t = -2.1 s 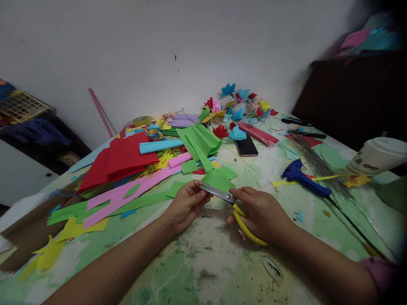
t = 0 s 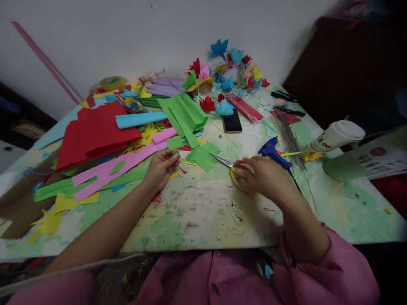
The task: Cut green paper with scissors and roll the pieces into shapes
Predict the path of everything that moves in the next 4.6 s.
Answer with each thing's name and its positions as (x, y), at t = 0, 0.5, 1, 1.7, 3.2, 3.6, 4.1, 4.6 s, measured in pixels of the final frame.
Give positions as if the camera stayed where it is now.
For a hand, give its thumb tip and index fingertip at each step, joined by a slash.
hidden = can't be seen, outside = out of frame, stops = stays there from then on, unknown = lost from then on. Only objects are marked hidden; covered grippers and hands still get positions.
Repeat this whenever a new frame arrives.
scissors with yellow and red handles: (233, 169) (236, 169) (236, 169) (232, 163) (203, 178) (209, 175) (233, 163) (239, 170)
small scalloped green paper piece: (178, 157) (177, 155) (179, 158) (180, 157) (180, 159) (185, 159) (191, 166) (193, 171)
left hand: (180, 155)/(177, 151) (181, 158)/(178, 152) (180, 157)/(176, 152) (180, 156)/(176, 155) (183, 160)/(179, 158) (185, 161)/(182, 160) (191, 167)/(190, 163) (192, 170)/(191, 164)

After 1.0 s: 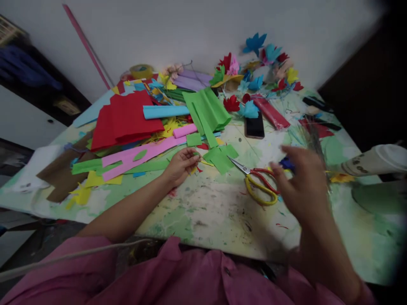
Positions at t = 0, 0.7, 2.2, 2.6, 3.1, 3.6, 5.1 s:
scissors with yellow and red handles: (253, 179) (250, 172) (219, 182) (225, 180) (251, 171) (257, 180) (257, 180)
small scalloped green paper piece: (198, 158) (200, 157) (200, 159) (204, 160) (208, 168) (210, 173) (212, 173)
left hand: (200, 158)/(196, 152) (200, 156)/(196, 154) (202, 161)/(198, 158) (205, 162)/(201, 160) (209, 169)/(208, 164) (210, 173)/(209, 166) (213, 180)/(212, 180)
right hand: (270, 170)/(271, 156) (256, 185)/(256, 168) (213, 188)/(221, 170) (220, 184)/(228, 169) (255, 177)/(258, 172) (212, 177)/(211, 176) (217, 171)/(216, 175)

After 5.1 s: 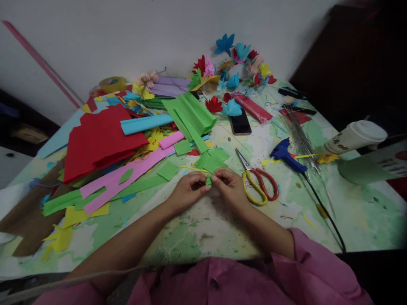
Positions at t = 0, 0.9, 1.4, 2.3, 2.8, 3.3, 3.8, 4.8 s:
small scalloped green paper piece: (209, 180) (207, 181) (216, 179) (213, 188) (208, 178) (208, 177) (209, 181) (209, 182)
left hand: (211, 187)/(209, 188) (208, 184)/(204, 192) (212, 190)/(206, 195) (210, 185)/(209, 189) (207, 179)/(202, 185) (208, 182)/(206, 185) (209, 183)/(207, 187) (201, 178)/(201, 181)
right hand: (213, 177)/(212, 181) (210, 180)/(209, 183) (219, 169)/(218, 176) (212, 176)/(211, 183) (204, 189)/(208, 191) (205, 186)/(209, 193) (209, 184)/(207, 194) (211, 176)/(213, 179)

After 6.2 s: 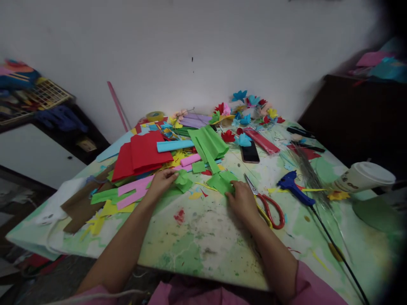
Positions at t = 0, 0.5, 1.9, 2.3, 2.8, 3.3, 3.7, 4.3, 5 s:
small scalloped green paper piece: (182, 179) (172, 177) (166, 180) stops
green paper square: (222, 183) (227, 186) (209, 196) (211, 198) (211, 196) stops
left hand: (181, 174)/(180, 176) (170, 172)/(171, 173) (207, 194)/(207, 192) (207, 195)/(207, 193) (209, 195)/(210, 197) (205, 192)/(210, 197) (212, 198)/(212, 200) (213, 199)/(209, 204) (211, 194)/(204, 202)
right hand: (230, 192)/(230, 183) (236, 186)/(233, 186) (212, 205)/(213, 199) (213, 208)/(211, 198) (214, 199)/(216, 203) (215, 198)/(216, 203) (215, 198)/(218, 196) (215, 197)/(217, 203) (216, 194)/(216, 199)

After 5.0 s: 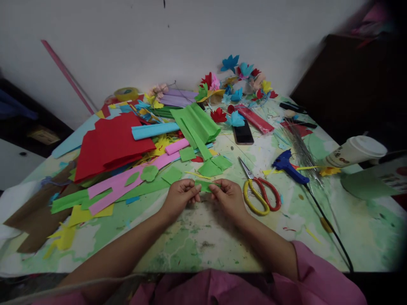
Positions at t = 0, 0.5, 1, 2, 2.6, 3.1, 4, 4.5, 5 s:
green paper square: (203, 186) (205, 190) (204, 193) (209, 192) (208, 192) (209, 191) (209, 192) stops
left hand: (204, 186)/(196, 195) (201, 186)/(198, 190) (205, 191)/(200, 194) (206, 213)/(209, 202) (205, 211)/(209, 200) (203, 212)/(210, 201) (200, 210)/(210, 203) (203, 212)/(211, 205) (203, 210)/(210, 205)
right hand: (210, 185)/(210, 190) (201, 201)/(207, 179) (210, 201)/(206, 201) (211, 191)/(214, 193) (212, 194)/(213, 196) (210, 191)/(212, 192) (213, 195)/(216, 198) (213, 192)/(214, 196) (212, 191)/(213, 194)

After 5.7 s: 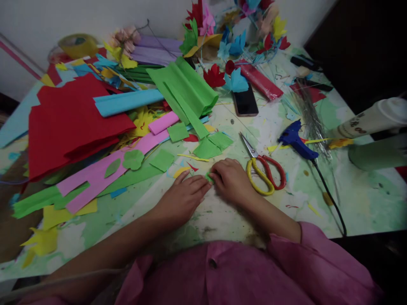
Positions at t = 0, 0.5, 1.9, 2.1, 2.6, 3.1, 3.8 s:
left hand: (203, 197)/(212, 187) (201, 198)/(211, 188) (211, 190)/(207, 189) (211, 188)/(206, 189) (207, 187)/(204, 189) (206, 193)/(208, 189) (207, 198)/(209, 190)
right hand: (212, 175)/(214, 176) (211, 177)/(215, 166) (220, 177)/(217, 176) (215, 186)/(213, 180) (214, 184)/(214, 183) (213, 183)/(212, 184) (211, 179)/(214, 179)

